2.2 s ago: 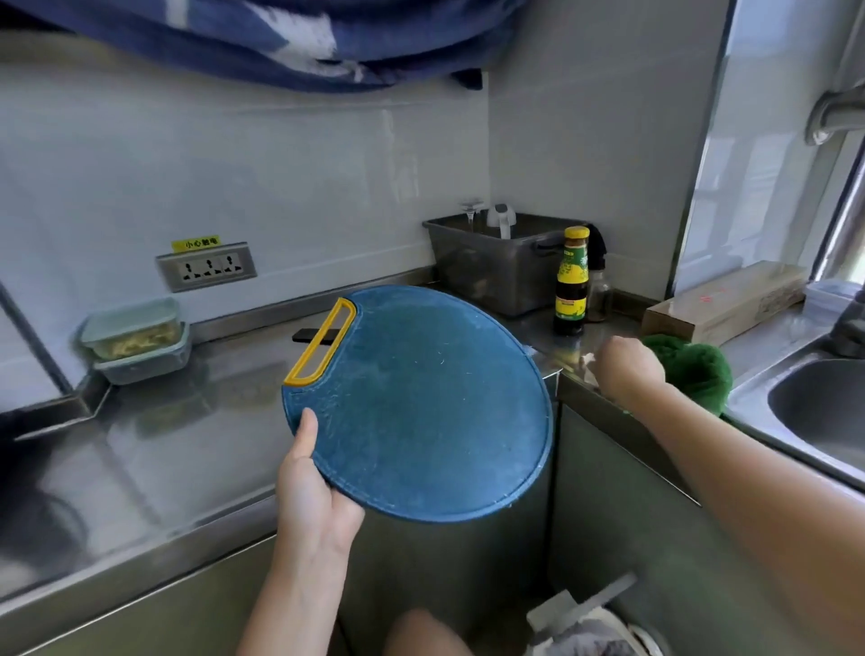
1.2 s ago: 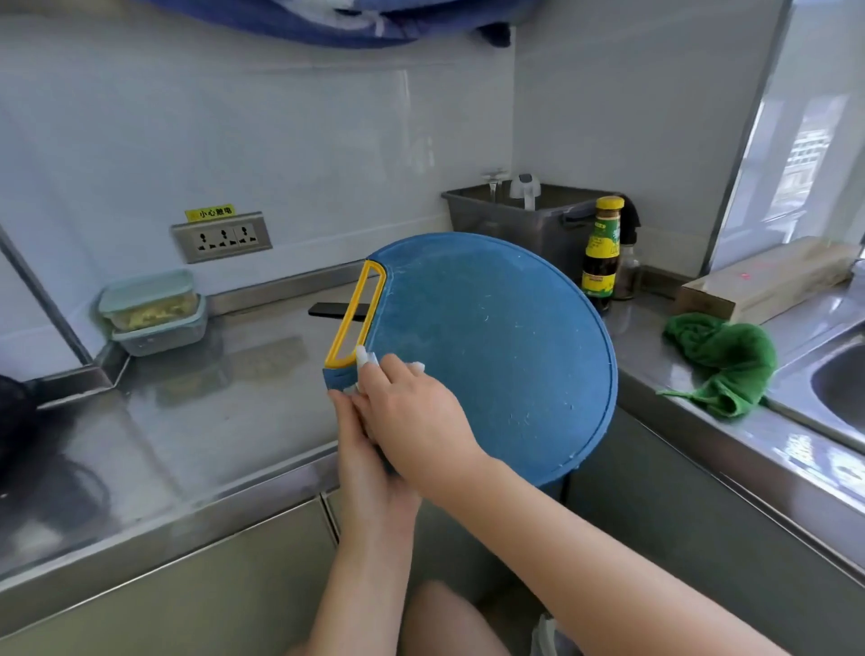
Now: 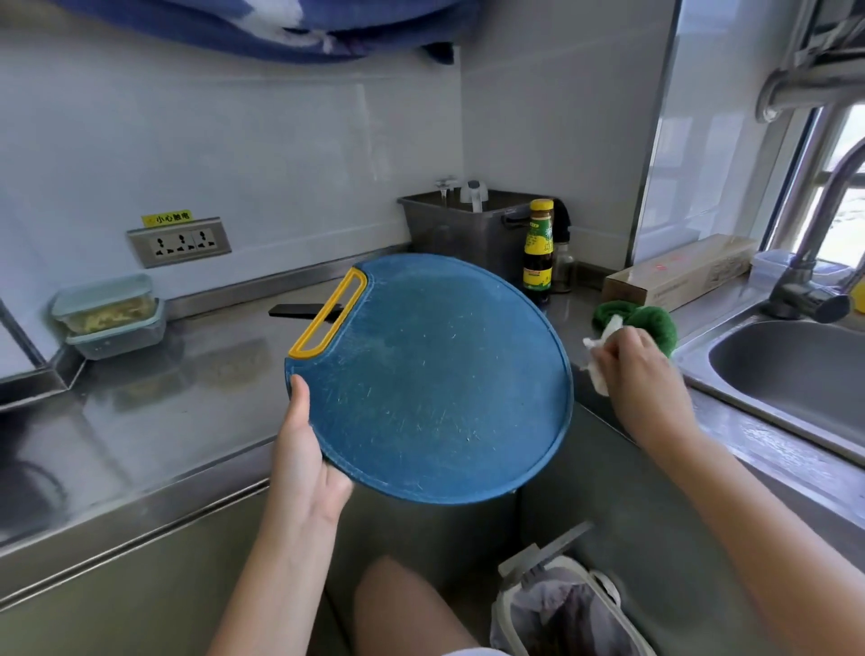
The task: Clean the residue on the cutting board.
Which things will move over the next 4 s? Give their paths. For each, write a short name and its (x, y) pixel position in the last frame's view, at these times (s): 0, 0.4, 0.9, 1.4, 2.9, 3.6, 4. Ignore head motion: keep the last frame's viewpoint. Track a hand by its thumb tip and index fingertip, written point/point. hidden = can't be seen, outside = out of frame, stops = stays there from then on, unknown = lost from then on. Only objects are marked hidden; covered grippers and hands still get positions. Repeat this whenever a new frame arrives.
round blue cutting board with yellow handle: (432, 379) (450, 371) (424, 360) (464, 366) (434, 349) (445, 362) (426, 376)
crumpled white paper towel: (599, 356) (390, 340) (515, 431) (375, 294) (320, 353) (333, 324) (477, 271)
left hand: (304, 372)/(346, 354) (324, 375)/(366, 352) (306, 363)/(347, 343) (335, 363)/(378, 346) (287, 338)/(336, 336) (310, 335)/(358, 355) (318, 361)/(347, 351)
right hand: (594, 346)/(609, 358) (332, 358)/(346, 363) (528, 407)/(537, 420) (385, 328)/(373, 318) (315, 361)/(309, 349) (340, 356)/(343, 353) (486, 260)/(485, 261)

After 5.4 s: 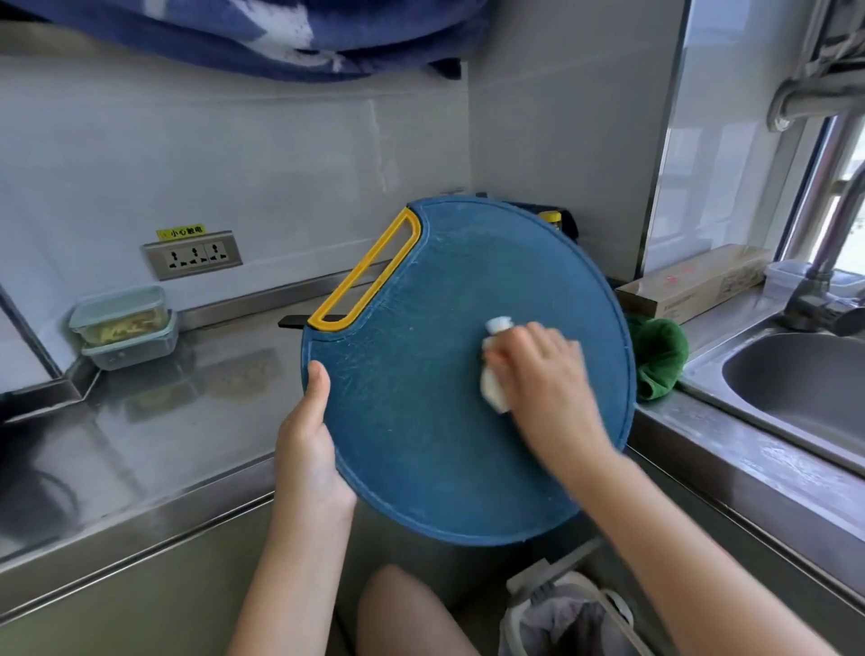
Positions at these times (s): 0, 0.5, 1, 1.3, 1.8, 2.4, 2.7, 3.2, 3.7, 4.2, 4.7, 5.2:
round blue cutting board with yellow handle: (466, 371) (445, 383) (419, 357) (435, 356) (420, 355) (405, 355) (412, 368) (446, 365) (404, 352) (420, 361) (421, 377) (460, 372)
crumpled white paper towel: (493, 371) (571, 355) (446, 371) (406, 421) (452, 425) (605, 370) (532, 356) (386, 442) (527, 390) (397, 433) (569, 387) (363, 381)
left hand: (323, 363)/(362, 348) (295, 368)/(330, 350) (331, 387)/(365, 368) (332, 388)/(381, 366) (326, 382)/(360, 362) (287, 376)/(310, 353) (310, 378)/(331, 359) (334, 384)/(392, 384) (303, 370)/(328, 353) (318, 394)/(355, 380) (317, 392)/(331, 382) (340, 376)/(384, 382)
right hand: (492, 351)/(497, 357) (572, 328)/(578, 341) (436, 355)/(448, 365) (408, 388)/(426, 412) (445, 378)/(475, 411) (600, 314)/(609, 368) (536, 339)/(525, 323) (392, 412)/(394, 409) (528, 389)/(543, 418) (401, 427)/(432, 460) (575, 346)/(592, 384) (379, 358)/(399, 392)

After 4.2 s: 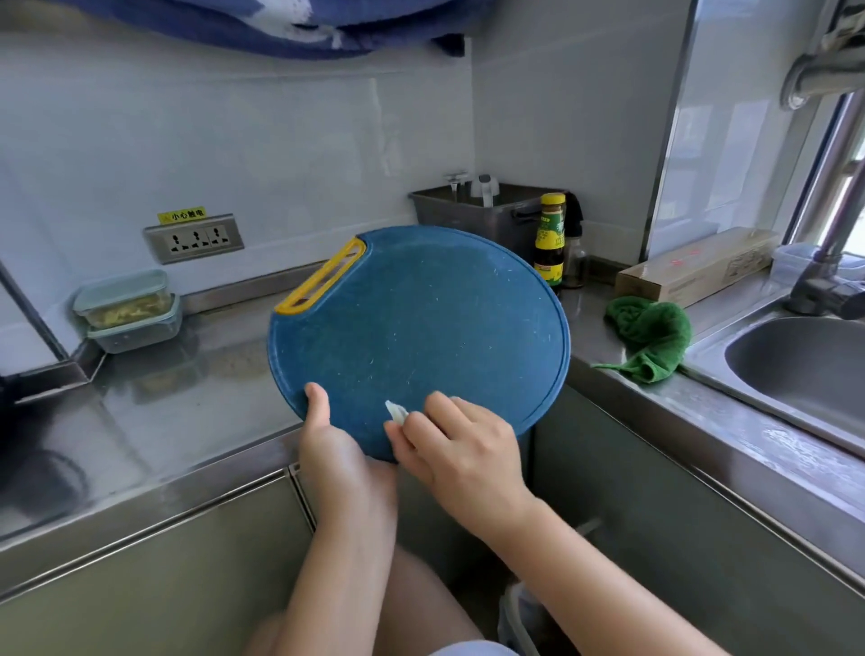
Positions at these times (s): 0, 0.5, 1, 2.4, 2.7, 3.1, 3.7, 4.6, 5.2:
round blue cutting board with yellow handle: (420, 342) (422, 358) (460, 352) (507, 375) (485, 374) (516, 374) (468, 353) (529, 373) (476, 345)
crumpled white paper towel: (397, 413) (570, 368) (364, 361) (430, 321) (577, 257) (397, 306) (603, 343) (594, 296) (614, 380)
left hand: (319, 375)/(356, 361) (318, 373)/(332, 363) (340, 356)/(385, 362) (395, 325)/(400, 405) (383, 329)/(371, 417) (407, 351)/(395, 418) (339, 329)/(376, 363) (397, 331)/(422, 385) (358, 339)/(383, 346)
right hand: (401, 406)/(432, 439) (576, 327)/(593, 365) (379, 339)/(399, 372) (430, 248)/(449, 293) (615, 207)/(606, 242) (394, 224)/(414, 272) (625, 311)/(622, 346) (609, 259)/(617, 299) (635, 335)/(639, 385)

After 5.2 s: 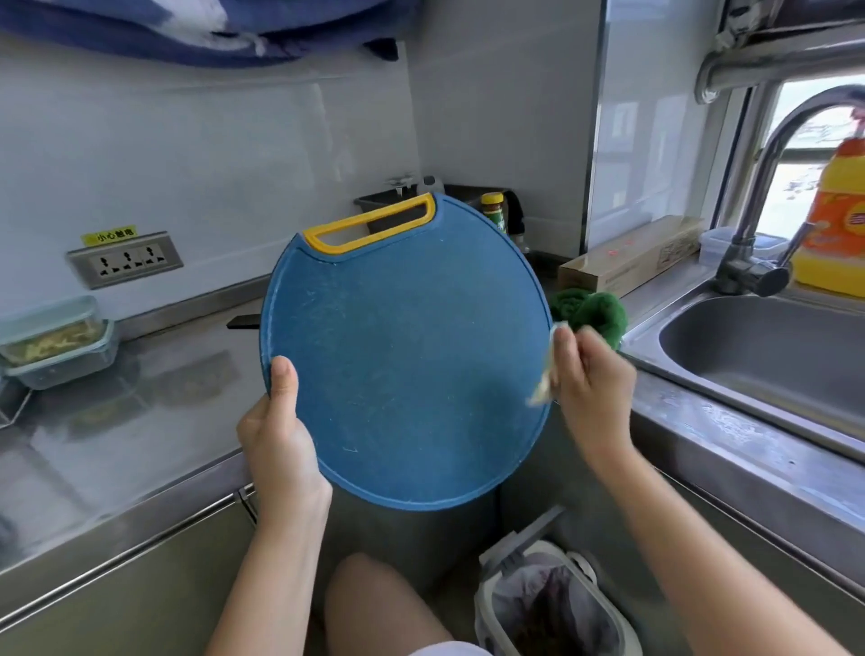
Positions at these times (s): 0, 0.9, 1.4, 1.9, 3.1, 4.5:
round blue cutting board with yellow handle: (408, 352) (403, 303) (394, 296) (368, 283) (358, 283) (385, 304)
crumpled white paper towel: (547, 373) (538, 327) (474, 331) (450, 488) (536, 398) (443, 374)
left hand: (284, 356)/(311, 361) (268, 336)/(302, 333) (272, 323)/(306, 335) (245, 316)/(279, 318) (244, 318)/(290, 333) (271, 338)/(307, 341)
right hand: (562, 328)/(572, 376) (560, 280)/(574, 326) (481, 278)/(515, 325) (436, 447)/(468, 462) (552, 311)/(544, 360) (461, 412)/(433, 388)

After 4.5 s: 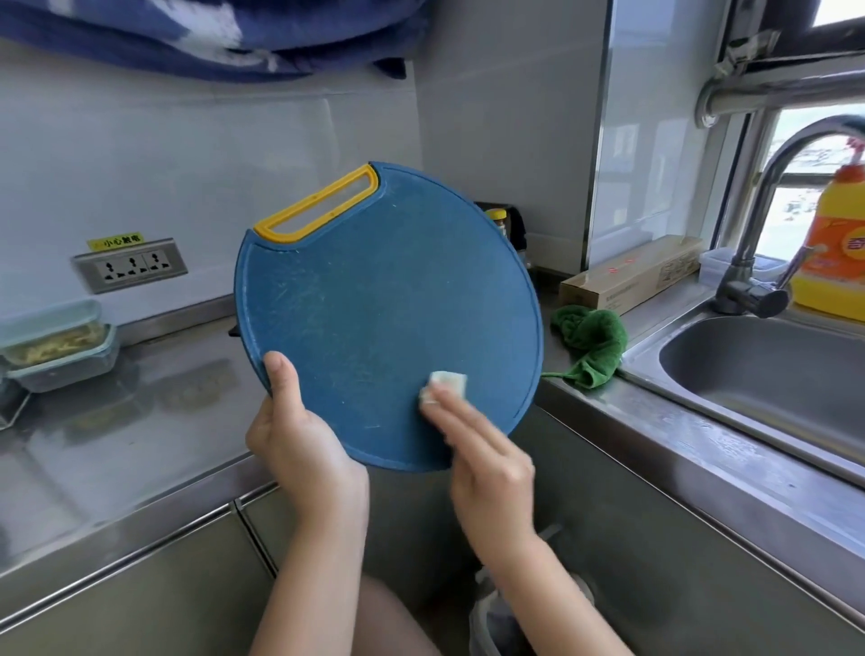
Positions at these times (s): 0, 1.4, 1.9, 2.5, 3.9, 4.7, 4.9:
round blue cutting board with yellow handle: (389, 318) (354, 393) (344, 442) (317, 436) (45, 371) (86, 342) (100, 346)
crumpled white paper towel: (445, 388) (463, 289) (383, 329) (493, 378) (169, 260) (237, 259) (285, 272)
left hand: (276, 348)/(311, 353) (204, 379)/(238, 374) (255, 341)/(261, 383) (196, 348)/(220, 370) outside outside outside
right hand: (462, 427)/(434, 402) (497, 296)/(467, 265) (412, 390)/(370, 329) (509, 372)/(498, 354) (201, 250)/(210, 250) (267, 250)/(268, 250) (310, 264)/(301, 260)

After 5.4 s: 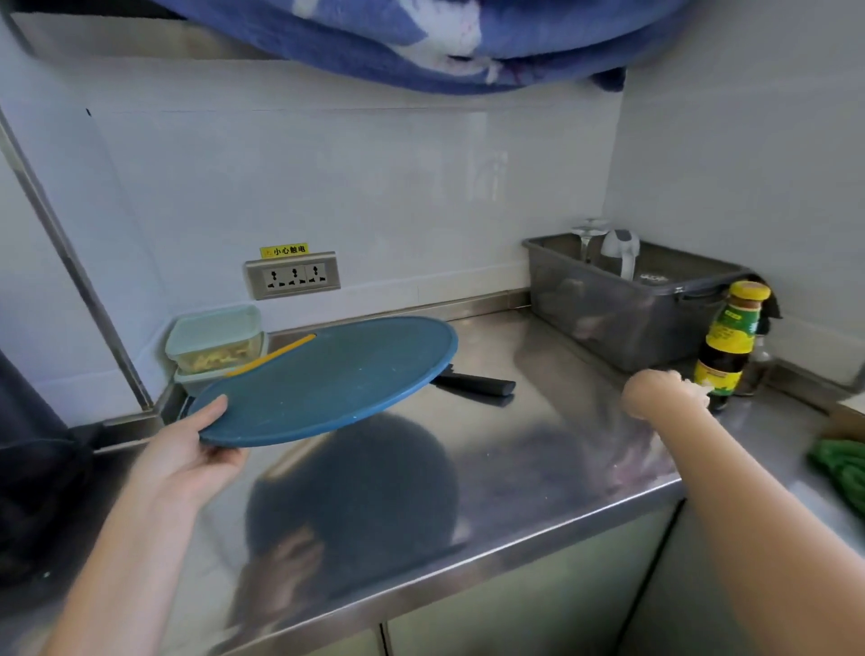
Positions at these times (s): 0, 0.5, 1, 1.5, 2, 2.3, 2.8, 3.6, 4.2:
round blue cutting board with yellow handle: (328, 381) (285, 365) (416, 377) (440, 372) (330, 358) (314, 373) (204, 372) (141, 374) (309, 456)
crumpled white paper towel: (697, 395) (688, 424) stops
black kitchen knife: (466, 383) (446, 377) stops
green cloth: (843, 471) (843, 471) (843, 471) outside (650, 446) (613, 459) (369, 459) outside (555, 465)
left hand: (234, 394)/(234, 386) (173, 394)/(185, 387) (312, 393)/(314, 388) (330, 391)/(332, 383) (212, 386)/(224, 375) (189, 401)/(190, 386) (52, 413)/(71, 397) outside (180, 457)/(187, 439)
right hand: (630, 406)/(652, 390) (480, 396)/(478, 380) (677, 405)/(697, 386) (863, 498)/outside (661, 386)/(665, 382) (609, 443)/(611, 413) (341, 456)/(352, 419) outside/(203, 642) (553, 415)/(543, 398)

